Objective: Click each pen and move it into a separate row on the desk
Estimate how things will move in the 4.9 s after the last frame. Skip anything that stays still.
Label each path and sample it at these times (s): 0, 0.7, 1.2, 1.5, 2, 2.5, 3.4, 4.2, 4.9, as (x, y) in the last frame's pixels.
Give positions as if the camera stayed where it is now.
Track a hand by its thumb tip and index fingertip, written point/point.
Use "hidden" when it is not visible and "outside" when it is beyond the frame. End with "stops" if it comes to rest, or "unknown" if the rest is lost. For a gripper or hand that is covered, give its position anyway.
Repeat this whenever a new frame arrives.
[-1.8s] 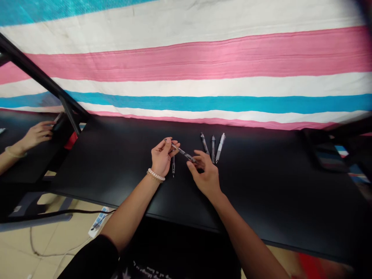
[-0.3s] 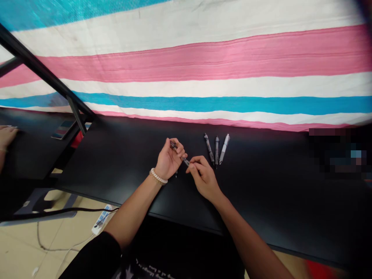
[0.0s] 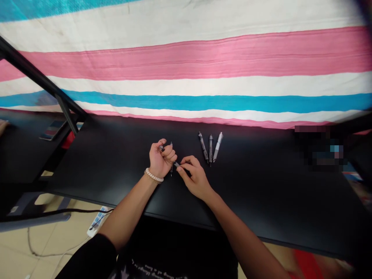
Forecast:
dark gray click pen: (171, 157) (190, 150) (203, 145) stops
dark gray click pen: (171, 167) (171, 167) (171, 167) (175, 158) (182, 151) (180, 154) (178, 151) stops
left hand: (163, 140)/(163, 146) (176, 142)/(174, 136) (173, 150)/(175, 141) (172, 148)/(176, 145) (177, 143)/(173, 139) (172, 140)/(172, 138) (169, 139)/(169, 137) (164, 137)/(163, 137) (169, 139)/(169, 138)
right hand: (178, 167)/(178, 172) (193, 159)/(193, 163) (202, 159)/(202, 161) (189, 163)/(188, 168) (185, 162)/(182, 160) (184, 163)/(177, 165) (187, 161)/(185, 157) (186, 163)/(188, 159) (184, 162)/(184, 158)

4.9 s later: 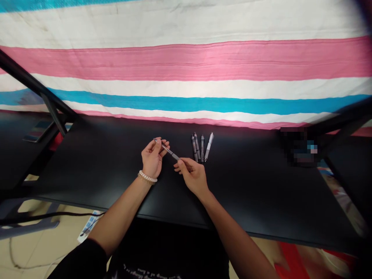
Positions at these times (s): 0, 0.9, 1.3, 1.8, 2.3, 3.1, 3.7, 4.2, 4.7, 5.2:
dark gray click pen: (194, 148) (194, 148) (194, 148) (194, 148) (194, 148) hidden hidden (169, 171) stops
dark gray click pen: (169, 151) (170, 153) (166, 156) (165, 155) (190, 149) hidden hidden (165, 172) (165, 172) (166, 168)
dark gray click pen: (197, 146) (197, 146) (197, 146) (197, 146) (197, 146) hidden hidden (172, 167) stops
dark gray click pen: (202, 148) (202, 148) (202, 148) (202, 148) (202, 148) hidden hidden (174, 166) stops
white click pen: (209, 146) (209, 146) (209, 146) (209, 146) (210, 146) (173, 156) (176, 159) (177, 163) (183, 164) (184, 157)
left hand: (161, 139)/(161, 139) (162, 139)/(162, 139) (151, 137)/(160, 147) (149, 138)/(163, 142) (180, 151)/(181, 147) (168, 149)/(169, 146) (178, 155)/(179, 146) stops
right hand: (177, 162)/(176, 158) (176, 162)/(175, 158) (174, 166)/(172, 163) (174, 166)/(173, 165) (189, 157)/(200, 149) (164, 172)/(168, 158) (167, 182)/(171, 166) (176, 179)/(175, 171) (180, 179)/(178, 176) (186, 169)/(183, 167)

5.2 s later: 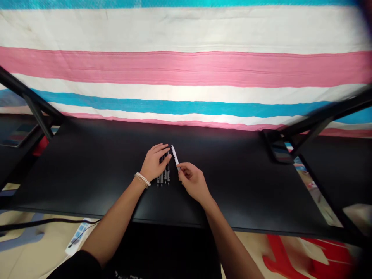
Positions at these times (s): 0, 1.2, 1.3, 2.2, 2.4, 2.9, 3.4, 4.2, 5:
white click pen: (176, 159) (163, 153) (162, 152) (162, 150) (161, 150) (162, 151) (164, 153) stops
left hand: (171, 155)/(172, 150) (153, 142)/(154, 140) (153, 141)/(155, 140) (150, 140)/(151, 139) (150, 140)/(151, 140) (150, 140)/(151, 139) (152, 141)/(154, 141) stops
right hand: (179, 171)/(176, 169) (172, 157)/(168, 165) (172, 158)/(168, 162) (172, 159)/(172, 155) (174, 159)/(170, 158) (173, 158)/(171, 153) (173, 160)/(172, 157) (173, 160)/(171, 159) (174, 161)/(169, 171)

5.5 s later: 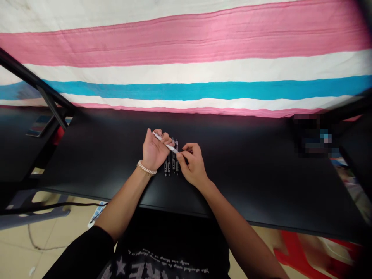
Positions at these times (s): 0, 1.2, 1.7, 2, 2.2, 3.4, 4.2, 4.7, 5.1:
dark gray click pen: (173, 159) (173, 159) (173, 159) (173, 159) (172, 157) (172, 143) (170, 140) stops
white click pen: (167, 145) (168, 143) (218, 138) (224, 138) stops
left hand: (152, 126)/(160, 135) (171, 135)/(168, 127) (172, 138)/(170, 133) (172, 142)/(174, 139) (171, 142)/(175, 141) (167, 132)/(165, 129) (162, 130)/(160, 128) stops
right hand: (179, 154)/(177, 158) (171, 161)/(173, 151) (203, 143)/(206, 140) (177, 161)/(175, 159) (175, 165)/(175, 166) (179, 153)/(173, 153) (183, 149)/(182, 148) stops

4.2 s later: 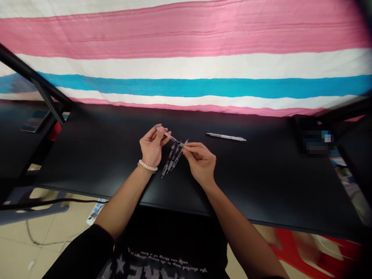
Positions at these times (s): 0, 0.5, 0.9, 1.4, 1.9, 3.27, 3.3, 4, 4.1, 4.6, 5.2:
dark gray click pen: (172, 138) (174, 139) (173, 138) (172, 141) (174, 140) (219, 149) stops
dark gray click pen: (178, 156) (178, 156) (178, 156) (178, 156) (178, 156) hidden hidden (176, 150) (178, 148) (182, 144) (178, 141)
left hand: (163, 127)/(161, 126) (169, 129)/(166, 127) (166, 128)/(163, 127) (169, 130)/(166, 127) (167, 129)/(165, 129) (186, 155)/(189, 145) (186, 154)/(189, 144) (174, 139)/(177, 138) (173, 139)/(177, 138) (173, 131)/(172, 126) (172, 131)/(170, 129)
right hand: (185, 148)/(183, 146) (185, 147)/(183, 145) (183, 148)/(182, 147) (183, 149)/(179, 157) (183, 149)/(181, 152) (210, 149)/(207, 159) (210, 149)/(207, 158) (177, 162)/(174, 158) (179, 162)/(174, 159) (183, 157)/(181, 150) (182, 149)/(178, 146)

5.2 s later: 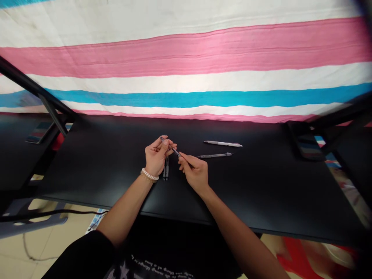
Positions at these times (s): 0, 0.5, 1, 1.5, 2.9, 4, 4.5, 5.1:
dark gray click pen: (175, 151) (172, 149) (173, 149) (173, 149) (163, 158) (201, 153) (201, 137) (201, 137)
left hand: (169, 141)/(168, 138) (163, 138)/(161, 137) (164, 139)/(162, 137) (164, 140)/(163, 138) (151, 137)/(155, 144) (158, 161)/(160, 157) (129, 212)/(129, 213) (122, 203)/(126, 195)
right hand: (180, 157)/(176, 154) (179, 158)/(179, 151) (179, 157)/(180, 150) (181, 158)/(181, 154) (170, 167)/(173, 176) (199, 160)/(199, 171) (194, 203)/(198, 217) unknown

